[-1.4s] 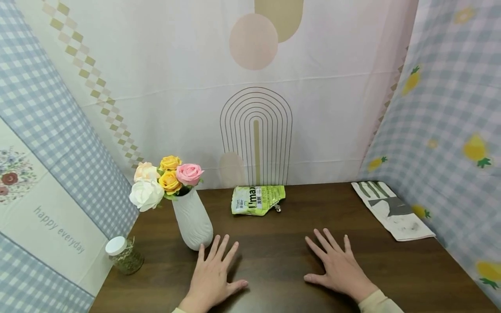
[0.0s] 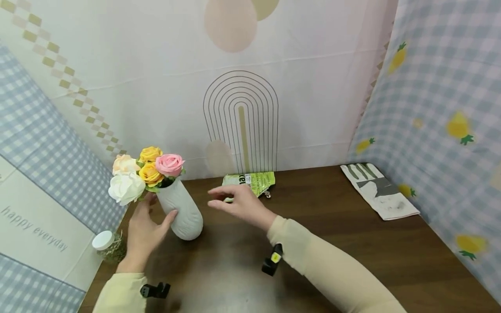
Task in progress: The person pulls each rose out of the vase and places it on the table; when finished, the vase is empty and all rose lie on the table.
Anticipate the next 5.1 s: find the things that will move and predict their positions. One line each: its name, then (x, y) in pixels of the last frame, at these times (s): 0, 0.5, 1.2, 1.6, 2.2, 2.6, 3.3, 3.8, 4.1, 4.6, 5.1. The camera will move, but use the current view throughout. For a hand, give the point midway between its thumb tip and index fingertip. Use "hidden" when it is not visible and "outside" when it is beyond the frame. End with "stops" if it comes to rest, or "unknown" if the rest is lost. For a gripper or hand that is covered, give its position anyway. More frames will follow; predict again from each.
pink rose: (169, 164) (169, 164) (169, 165) (168, 164) (181, 154) (187, 150) (230, 133) (322, 138) (349, 151) (349, 168) (337, 187)
left hand: (168, 203) (180, 216) stops
right hand: (211, 200) (182, 184) (175, 184) (173, 181) (175, 169) (176, 169) (210, 147) (295, 151) (327, 169) (352, 188) (348, 204)

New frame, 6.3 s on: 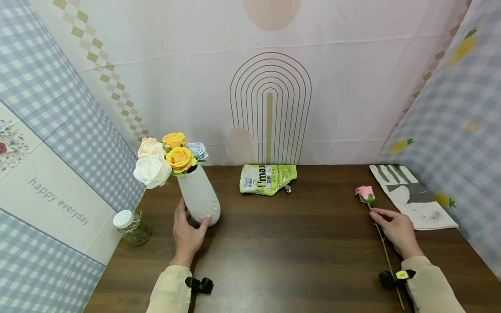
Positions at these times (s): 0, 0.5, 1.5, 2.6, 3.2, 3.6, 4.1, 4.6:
pink rose: (365, 194) (365, 194) hidden (378, 194) stops
right hand: (373, 210) (374, 209) (344, 178) (209, 163) (196, 163) (196, 162) stops

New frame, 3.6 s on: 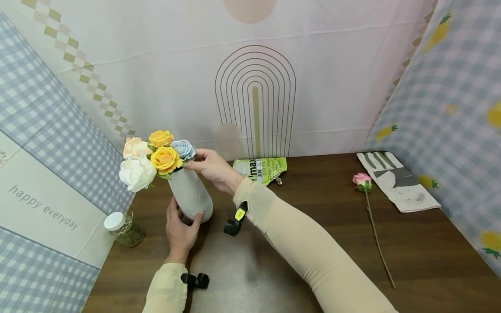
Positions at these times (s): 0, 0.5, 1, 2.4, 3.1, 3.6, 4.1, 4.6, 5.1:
light blue rose: (183, 150) (187, 147) (188, 146) (194, 135) (201, 133) (247, 119) (330, 124) (368, 155) (336, 146)
right hand: (184, 160) (185, 157) (185, 157) (189, 151) (192, 151) (224, 136) (300, 134) (341, 164) (337, 168)

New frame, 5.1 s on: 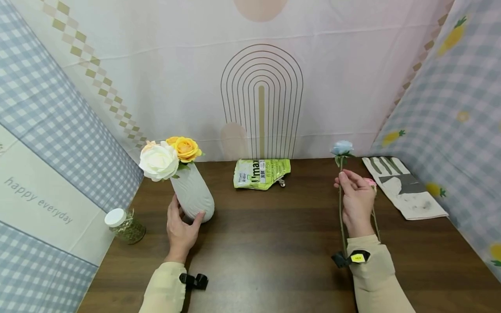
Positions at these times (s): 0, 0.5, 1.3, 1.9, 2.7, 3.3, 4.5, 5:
light blue rose: (342, 150) (333, 155) (344, 171) (343, 186) stops
right hand: (343, 171) (335, 175) (350, 193) (350, 205) (350, 208) (351, 207) (209, 172) (190, 166)

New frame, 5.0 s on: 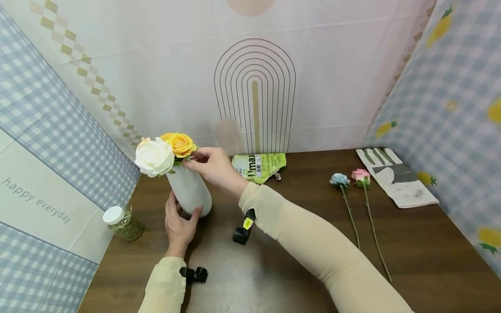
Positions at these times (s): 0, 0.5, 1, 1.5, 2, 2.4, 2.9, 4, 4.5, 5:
yellow rose: (181, 145) (181, 145) (181, 141) (186, 133) (190, 137) (192, 136) (195, 136) (234, 116) (326, 109) (353, 147)
right hand: (186, 162) (181, 161) (181, 152) (182, 146) (185, 150) (185, 149) (188, 147) (218, 127) (298, 122) (335, 160)

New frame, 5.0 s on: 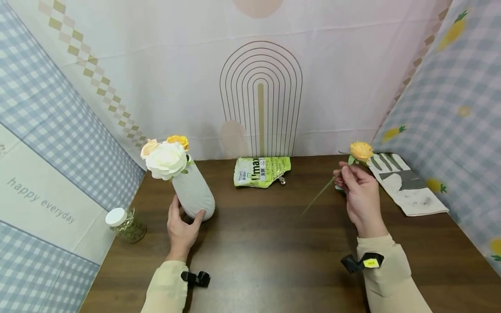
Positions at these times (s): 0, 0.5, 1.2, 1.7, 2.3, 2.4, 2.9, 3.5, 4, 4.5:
yellow rose: (361, 152) (347, 154) (323, 168) (322, 181) (322, 182) (321, 182) (320, 182) (321, 182) (323, 182) (327, 182)
right hand: (342, 165) (345, 171) (326, 186) (322, 195) (323, 198) (324, 198) (324, 199) (325, 199) (325, 198) (329, 197)

